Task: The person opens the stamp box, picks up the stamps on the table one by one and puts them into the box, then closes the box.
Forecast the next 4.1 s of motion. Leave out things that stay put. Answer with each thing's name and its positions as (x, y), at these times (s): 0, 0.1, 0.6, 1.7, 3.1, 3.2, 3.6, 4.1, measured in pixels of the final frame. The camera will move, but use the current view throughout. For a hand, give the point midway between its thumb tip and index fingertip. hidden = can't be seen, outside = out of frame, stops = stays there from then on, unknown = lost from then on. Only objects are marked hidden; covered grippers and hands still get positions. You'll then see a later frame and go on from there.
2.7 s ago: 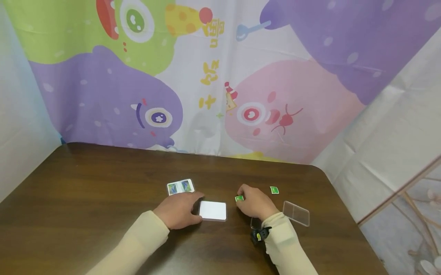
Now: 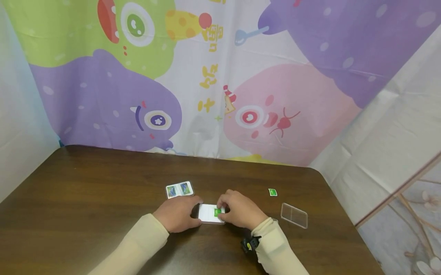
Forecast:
green stamp: (273, 192) (273, 192) (273, 192) (272, 191) (249, 197) (248, 197) (247, 202) (246, 206)
right hand: (217, 209) (217, 209) (225, 201) (256, 197) (244, 194) (244, 195) (243, 200) (242, 203)

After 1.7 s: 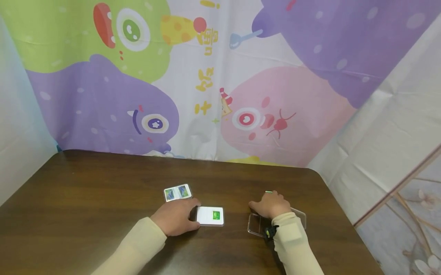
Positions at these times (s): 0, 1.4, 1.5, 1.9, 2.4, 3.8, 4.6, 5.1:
green stamp: (269, 192) (247, 199) (246, 199) (244, 204) (244, 207) (239, 208) stops
right hand: (254, 199) (242, 195) (242, 196) (241, 202) (240, 204) (236, 201) stops

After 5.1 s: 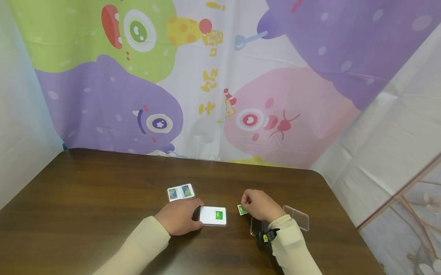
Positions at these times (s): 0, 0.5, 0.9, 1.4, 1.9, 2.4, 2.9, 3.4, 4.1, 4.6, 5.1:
green stamp: (243, 209) (223, 202) (208, 215) stops
clear plastic lid: (259, 227) (259, 227) (259, 227) (259, 227) (259, 227) (259, 227) (259, 227) (259, 227) (257, 229) (247, 213) (246, 213)
right hand: (240, 201) (223, 197) (209, 207) (211, 206) (208, 212) (207, 217) (207, 215) (229, 201) (250, 220) (239, 208) (247, 211)

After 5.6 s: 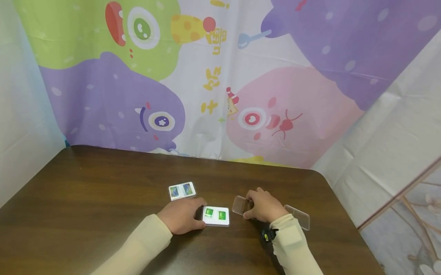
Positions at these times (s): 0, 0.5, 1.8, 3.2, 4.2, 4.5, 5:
clear plastic lid: (245, 206) (245, 205) (242, 205) (216, 212) stops
right hand: (242, 205) (241, 204) (238, 203) (214, 210) stops

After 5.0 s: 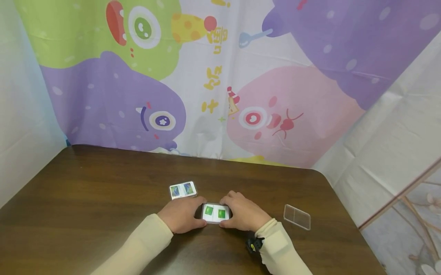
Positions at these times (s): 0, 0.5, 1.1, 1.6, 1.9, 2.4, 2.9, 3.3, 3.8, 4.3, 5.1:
green stamp: (222, 214) (222, 214) (229, 208) (244, 200) (248, 197) (250, 197) (245, 194) stops
green stamp: (209, 211) (209, 211) (217, 205) (233, 194) (239, 192) (239, 191) (234, 187) stops
white stamp box base: (216, 214) (216, 214) (223, 208) (238, 198) (243, 195) (244, 195) (240, 192) stops
white box with blue stamps: (183, 190) (183, 190) (183, 190) (183, 190) (185, 191) (184, 190) (188, 196) (201, 206) (203, 210) stops
clear plastic lid: (216, 212) (218, 213) (224, 208) (238, 199) (243, 196) (244, 194) (240, 191) stops
clear plastic lid: (297, 217) (297, 217) (297, 217) (297, 217) (297, 217) (297, 217) (297, 217) (297, 217) (278, 219) (259, 221) (257, 214)
left hand: (205, 210) (204, 209) (203, 209) (196, 198) (182, 189) (176, 194) (179, 197) (192, 205) (194, 208) stops
right hand: (218, 211) (217, 210) (224, 205) (239, 195) (245, 191) (249, 192) (260, 194) (257, 196) (264, 205) (250, 201) (251, 208)

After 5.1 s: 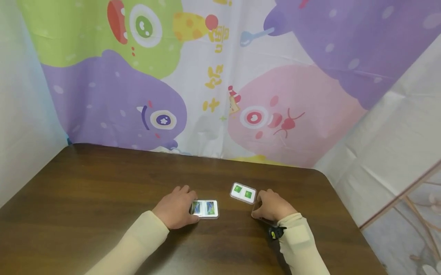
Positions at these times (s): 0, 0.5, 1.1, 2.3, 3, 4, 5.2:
white box with blue stamps: (204, 209) (204, 209) (204, 209) (211, 211) stops
clear plastic lid: (258, 213) (252, 211) (247, 205) (244, 203) (242, 203) (214, 207) (212, 210)
right hand: (252, 208) (249, 211) (243, 204) (245, 203) (242, 202) (217, 206) (215, 207)

